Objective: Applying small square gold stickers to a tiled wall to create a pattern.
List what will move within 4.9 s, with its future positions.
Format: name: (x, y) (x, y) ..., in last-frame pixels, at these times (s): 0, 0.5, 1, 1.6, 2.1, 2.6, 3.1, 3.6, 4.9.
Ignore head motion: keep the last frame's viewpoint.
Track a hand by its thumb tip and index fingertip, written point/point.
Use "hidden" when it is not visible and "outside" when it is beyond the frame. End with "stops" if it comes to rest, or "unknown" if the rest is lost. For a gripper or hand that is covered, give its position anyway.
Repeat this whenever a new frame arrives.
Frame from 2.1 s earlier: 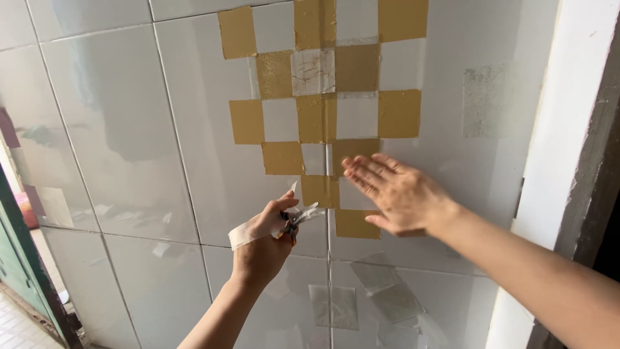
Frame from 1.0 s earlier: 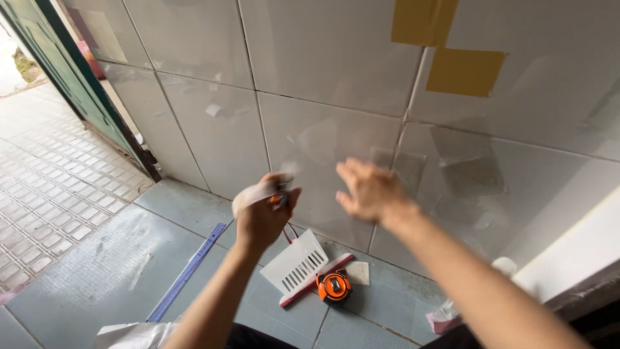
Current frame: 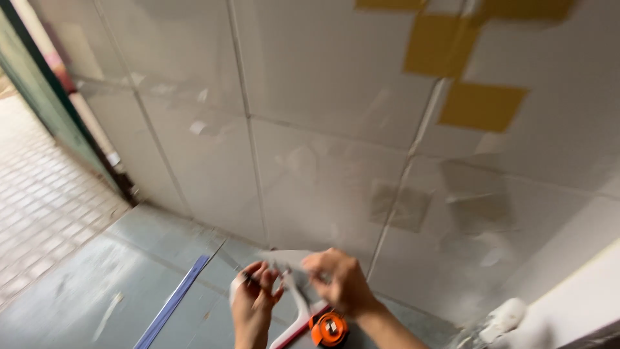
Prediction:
orange-handled scissors: (248, 277) (329, 122) outside (568, 59) (523, 27) (514, 91) (499, 109) (482, 108) (474, 115)
white slotted plastic scraper: (289, 262) hidden outside outside outside outside outside outside outside
clear film strip: (235, 289) (312, 138) (410, 36) (479, 40) (453, 52) (428, 63) hidden hidden hidden
left hand: (265, 270)/(264, 265) (393, 132)/(359, 112) (525, 12)/outside (513, 48)/outside (463, 57)/outside (454, 111)/(525, 31) (449, 81)/(521, 25) (447, 74)/(499, 40) (445, 97)/(492, 39)
right hand: (309, 274)/(307, 273) (450, 197)/(442, 164) (458, 95)/(448, 47) (477, 62)/(476, 13) (489, 53)/(483, 29) (472, 70)/(466, 12) (463, 88)/(463, 27) (462, 96)/(458, 32) (443, 92)/(456, 39)

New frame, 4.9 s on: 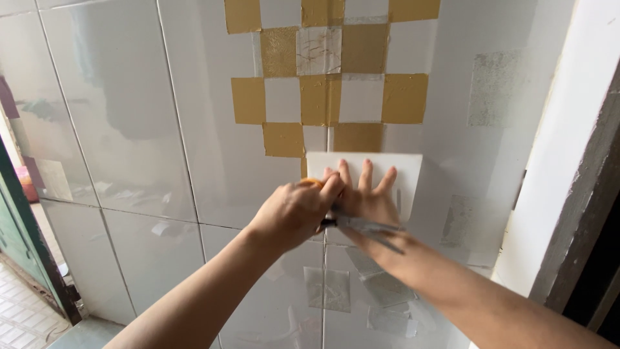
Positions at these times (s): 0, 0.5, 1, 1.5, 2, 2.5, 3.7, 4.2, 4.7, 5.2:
orange-handled scissors: (341, 221) (346, 220) (347, 222) (352, 227) (349, 226) (353, 222) (352, 192) (347, 187) (349, 187) (352, 192)
white slotted plastic scraper: (366, 186) (368, 183) (365, 188) (368, 191) (366, 192) (370, 189) (370, 164) (367, 163) (367, 159) (371, 163)
left hand: (325, 209)/(337, 178) (332, 213)/(343, 179) (325, 215)/(335, 182) (325, 218)/(341, 190) (320, 211)/(338, 189) (329, 219)/(339, 185) (332, 182)/(344, 153) (322, 185)/(340, 145) (328, 188)/(338, 144) (327, 197)/(339, 152)
right hand: (332, 203)/(332, 171) (334, 204)/(333, 172) (334, 213)/(333, 181) (343, 216)/(335, 185) (338, 218)/(332, 188) (338, 210)/(335, 178) (342, 181)/(337, 157) (344, 176)/(332, 154) (339, 175)/(332, 148) (347, 181)/(339, 157)

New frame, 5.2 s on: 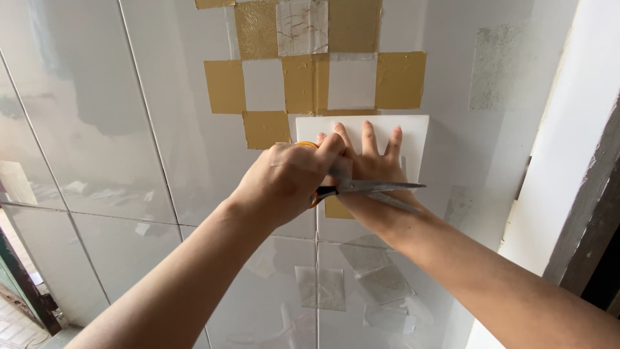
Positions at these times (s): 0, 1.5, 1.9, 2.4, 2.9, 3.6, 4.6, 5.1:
orange-handled scissors: (345, 186) (349, 188) (347, 213) (348, 214) (347, 217) (353, 183) (360, 181) (368, 185)
white slotted plastic scraper: (364, 153) (366, 157) (364, 180) (361, 179) (358, 176) (365, 153) (373, 154) (377, 151)
clear film strip: (305, 160) (318, 159) (314, 181) (312, 184) (314, 191) (319, 160) (327, 154) (325, 160)
left hand: (317, 192)/(330, 142) (324, 190)/(335, 140) (320, 210)/(336, 164) (320, 215)/(336, 165) (328, 219)/(333, 173) (320, 195)/(334, 145) (332, 192)/(339, 148) (335, 200)/(345, 152)
right hand: (339, 174)/(329, 147) (341, 177)/(332, 150) (339, 199)/(335, 183) (342, 202)/(331, 186) (335, 202)/(325, 174) (344, 178)/(335, 156) (362, 189)/(340, 167) (368, 184)/(350, 163)

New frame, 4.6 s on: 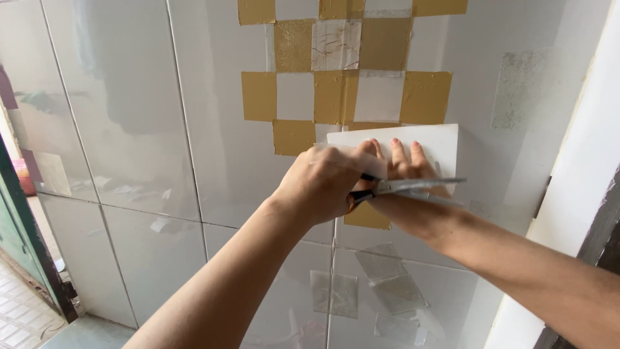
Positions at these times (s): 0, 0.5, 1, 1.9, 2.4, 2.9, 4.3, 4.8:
orange-handled scissors: (382, 188) (389, 192) (319, 285) outside outside outside outside outside
white slotted plastic scraper: (397, 163) (401, 160) (350, 269) outside outside stops
clear film strip: (351, 161) (349, 166) (272, 259) outside outside outside outside outside
left hand: (353, 197)/(363, 155) (356, 205)/(368, 160) (311, 304)/(331, 276) outside outside outside outside outside
right hand: (382, 196)/(361, 173) (388, 192)/(371, 171) (379, 298)/(350, 290) outside outside (346, 339)/(347, 335) outside outside

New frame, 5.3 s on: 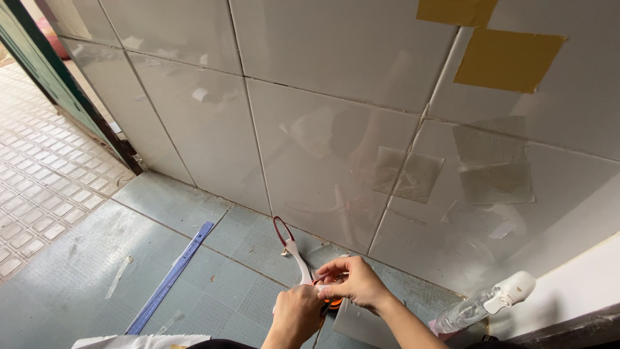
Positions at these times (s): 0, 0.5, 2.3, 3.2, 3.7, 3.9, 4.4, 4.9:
orange-handled scissors: (323, 302) (319, 289) (326, 288) (291, 260) (267, 252) (281, 259) (247, 214) (237, 264)
translucent square film: (408, 174) (408, 174) (396, 161) (328, 265) (321, 250) (316, 255) (287, 222) (300, 243)
clear film strip: (312, 289) (360, 220) hidden hidden hidden hidden hidden hidden
left hand: (322, 303)/(318, 301) (310, 301)/(304, 291) (329, 292)/(316, 286) (317, 274)/(302, 258) (297, 260)/(280, 249) (311, 263)/(289, 237) (276, 230)/(261, 212) (252, 253)/(252, 257)
right hand: (318, 297)/(318, 277) (370, 231)/(374, 227) (429, 174)/(419, 184) (339, 271)/(334, 235) (329, 261)/(329, 254) (325, 269)/(321, 254) (300, 226)/(300, 202) (312, 253)/(305, 249)

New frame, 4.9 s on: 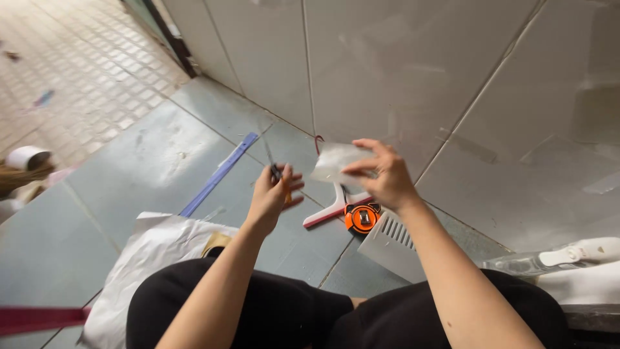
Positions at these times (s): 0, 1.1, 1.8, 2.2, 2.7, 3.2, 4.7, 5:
orange-handled scissors: (274, 171) (308, 193) (315, 214) (315, 214) (313, 216) (314, 216) (314, 211) (315, 211)
translucent square film: (341, 163) (345, 195) (344, 193) (346, 195) (344, 195) (343, 194) (338, 198) (338, 201)
left hand: (289, 163)/(290, 168) (323, 197)/(311, 210) (326, 222)/(319, 232) (331, 218)/(320, 233) (324, 223)/(316, 239) (324, 223)/(316, 240) (329, 212)/(318, 227) (330, 210)/(321, 227)
right hand: (351, 175)/(345, 169) (349, 199)/(359, 182) (348, 194)/(360, 180) (347, 196)/(358, 183) (348, 197)/(356, 183) (348, 196)/(356, 183) (341, 200)/(350, 188) (341, 202)/(348, 189)

